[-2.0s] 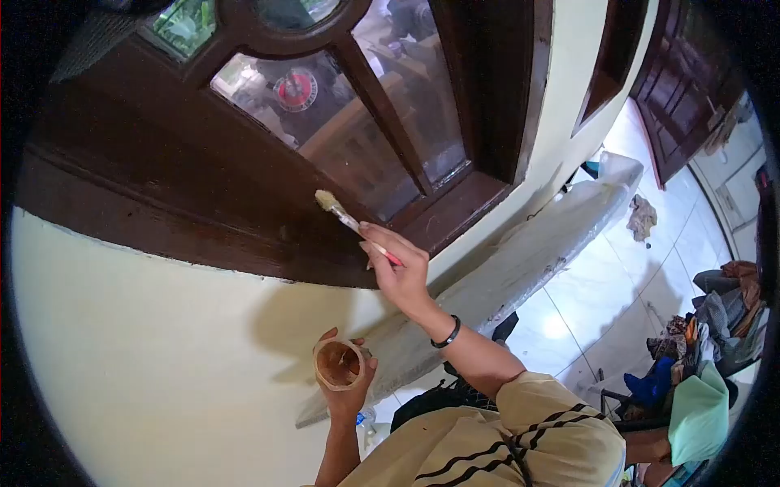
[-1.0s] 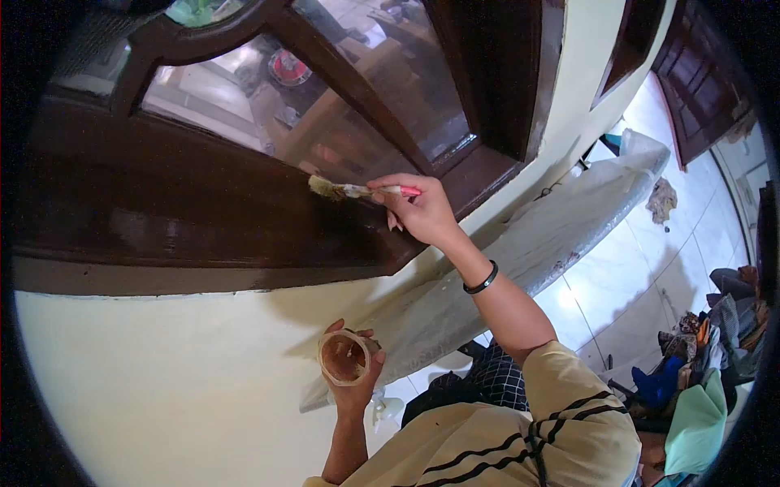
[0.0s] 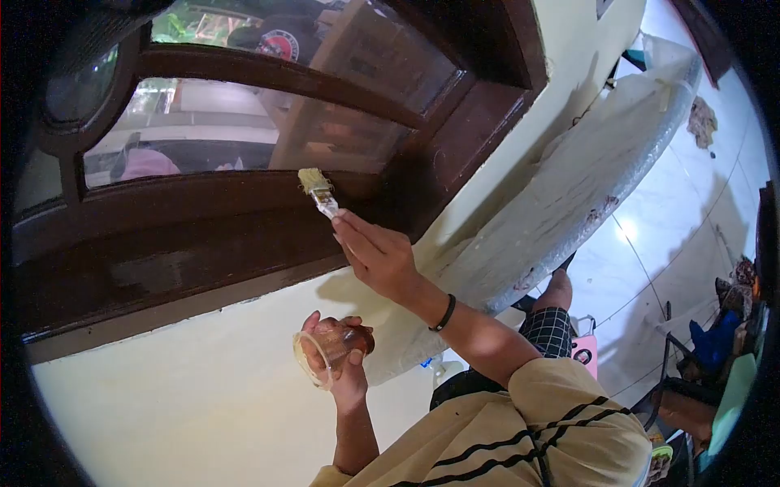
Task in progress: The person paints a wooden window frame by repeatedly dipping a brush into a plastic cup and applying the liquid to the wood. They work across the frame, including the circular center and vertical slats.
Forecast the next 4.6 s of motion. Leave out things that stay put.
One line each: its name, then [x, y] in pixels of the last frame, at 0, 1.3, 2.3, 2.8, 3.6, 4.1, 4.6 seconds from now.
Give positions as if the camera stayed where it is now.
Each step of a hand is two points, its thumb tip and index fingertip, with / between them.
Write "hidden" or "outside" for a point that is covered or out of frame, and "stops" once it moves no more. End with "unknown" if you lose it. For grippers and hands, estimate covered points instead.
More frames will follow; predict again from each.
paintbrush with red-tipped handle: [333, 212] [339, 178] [334, 175] [314, 167] [229, 168] [91, 215] [117, 233]
clear plastic cup: [330, 353] [321, 335] [319, 337] [315, 338] [306, 351] [302, 359] [305, 358]
left hand: [355, 348]/[315, 313] [345, 331]/[307, 296] [342, 334]/[305, 296] [337, 334]/[301, 297] [328, 343]/[291, 310] [323, 351]/[287, 321] [332, 351]/[289, 322]
right hand: [343, 240]/[338, 221] [352, 186]/[346, 176] [342, 180]/[336, 167] [328, 174]/[322, 167] [240, 166]/[232, 160] [113, 229]/[89, 214] [147, 246]/[115, 241]

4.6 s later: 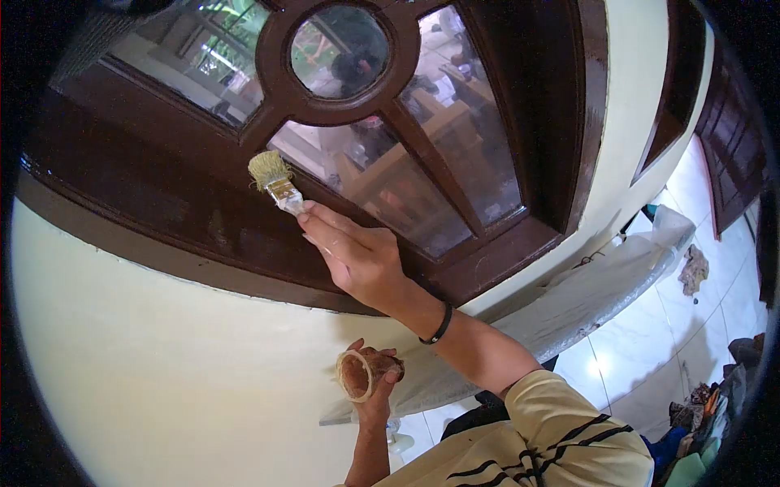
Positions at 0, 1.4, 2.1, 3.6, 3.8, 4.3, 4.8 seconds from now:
paintbrush with red-tipped handle: [299, 211] [339, 189] [332, 176] [351, 235] [353, 237] [373, 203] [398, 234]
clear plastic cup: [366, 373] [371, 377] [385, 381] [391, 391] [392, 390] [397, 389] [400, 390]
left hand: [395, 372]/[359, 342] [399, 373]/[361, 344] [413, 375]/[373, 350] [419, 387]/[380, 364] [420, 384]/[381, 361] [427, 384]/[385, 360] [430, 384]/[388, 360]
right hand: [315, 237]/[307, 219] [347, 192]/[348, 181] [348, 181]/[349, 172] [358, 260]/[357, 240] [365, 262]/[361, 245] [389, 213]/[383, 198] [406, 240]/[403, 228]

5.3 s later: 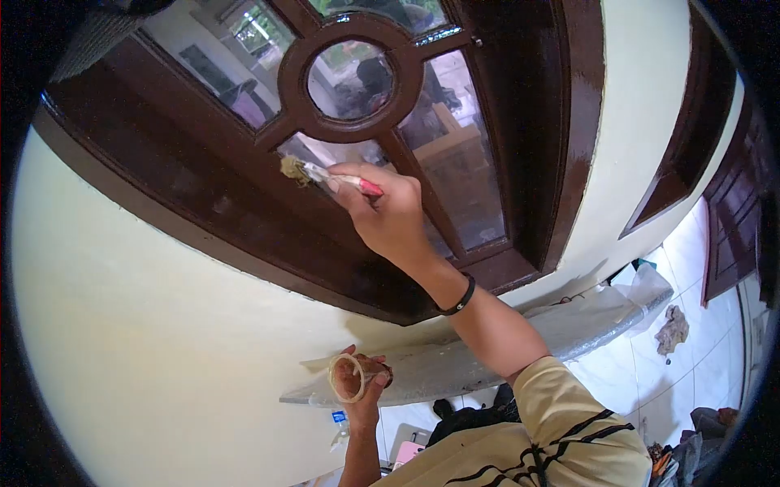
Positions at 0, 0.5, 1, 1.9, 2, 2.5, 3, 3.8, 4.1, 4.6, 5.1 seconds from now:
paintbrush with red-tipped handle: [330, 178] [397, 244] [379, 232] [372, 345] [376, 351] [363, 323] [134, 97] [146, 86] [152, 96] [155, 124] [157, 12]
clear plastic cup: [356, 377] [361, 362] [365, 359] [377, 355] [378, 355] [371, 351] [340, 373] [334, 384] stops
left hand: [384, 375]/[350, 348] [390, 362]/[359, 335] [396, 360]/[366, 332] [402, 352]/[363, 329] [403, 354]/[361, 330] [397, 351]/[361, 334] [367, 367]/[329, 352] [361, 381]/[323, 363] stops
right hand: [337, 184]/[338, 173] [405, 247]/[404, 239] [386, 235]/[385, 227] [377, 341]/[378, 340] [380, 346]/[381, 346] [366, 311]/[368, 310] [157, 108]/[136, 87] [169, 106]/[146, 94] [175, 120]/[152, 105] [178, 140]/[157, 128] [155, 8]/[166, 5]

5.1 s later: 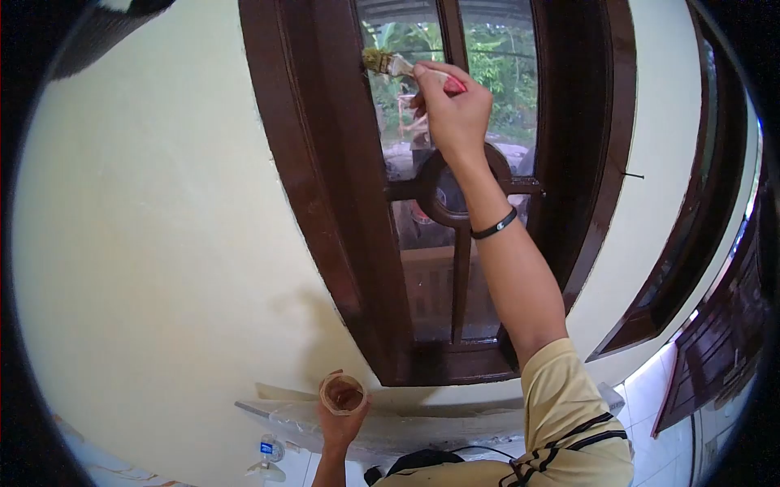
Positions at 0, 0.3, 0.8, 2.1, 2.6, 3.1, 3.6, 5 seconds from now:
paintbrush with red-tipped handle: [413, 71] [409, 83] [414, 143] [381, 189] [419, 172] [422, 184] [414, 142] [424, 224]
left hand: [371, 398]/[342, 374] [372, 399]/[342, 374] [379, 402]/[352, 376] [371, 405]/[344, 381] [374, 402]/[349, 378] [378, 403]/[350, 377] [375, 401]/[348, 376] [355, 400]/[334, 371]
right hand: [419, 71]/[416, 70] [416, 82]/[412, 82] [422, 145]/[419, 143] [382, 217]/[384, 198] [426, 184]/[423, 174] [430, 187]/[426, 184] [419, 133]/[413, 136] [434, 239]/[433, 227]

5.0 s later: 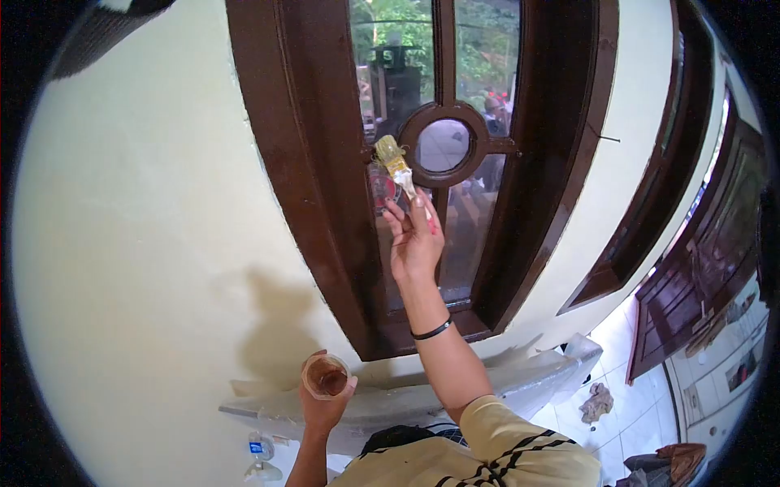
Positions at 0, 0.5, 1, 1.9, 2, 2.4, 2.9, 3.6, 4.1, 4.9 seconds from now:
paintbrush with red-tipped handle: [407, 185] [401, 190] [417, 188] [401, 176] [390, 166] [376, 178] [410, 172] [427, 135] [426, 131] [402, 169]
clear plastic cup: [327, 377] [291, 367] [287, 366] [281, 367] [281, 366] [280, 367] [282, 370] [278, 371] [279, 369] [293, 368]
left hand: [354, 382]/[325, 354] [315, 376]/[296, 351] [310, 375]/[291, 344] [303, 375]/[285, 346] [302, 375]/[285, 346] [303, 375]/[285, 346] [305, 378]/[286, 349] [300, 378]/[281, 350] [300, 376]/[282, 348] [316, 376]/[296, 346]
right hand: [421, 199]/[415, 188] [409, 201]/[409, 192] [421, 198]/[428, 189] [403, 182]/[406, 172] [396, 178]/[399, 166] [380, 188]/[382, 177] [416, 170]/[421, 165] [428, 145]/[425, 134] [439, 154]/[432, 140] [410, 185]/[401, 171]

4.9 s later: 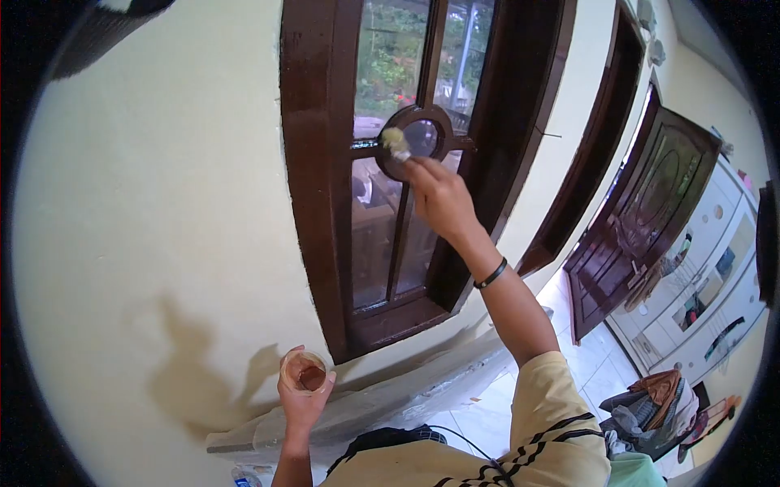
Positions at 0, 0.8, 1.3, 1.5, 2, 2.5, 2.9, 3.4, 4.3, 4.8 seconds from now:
paintbrush with red-tipped handle: [409, 162] [498, 13] outside outside outside outside outside outside outside outside
clear plastic cup: [306, 374] [359, 314] [347, 316] [330, 322] [324, 328] [328, 327] [334, 327] [338, 326] stops
left hand: [332, 376]/[303, 350] [391, 312]/[363, 298] [385, 306]/[341, 291] [372, 313]/[324, 296] [365, 318]/[314, 300] [369, 320]/[317, 299] [372, 316]/[319, 300] [378, 314]/[323, 298] stops
right hand: [416, 175]/[410, 163] [504, 17]/[496, 10] outside outside outside outside outside outside outside outside

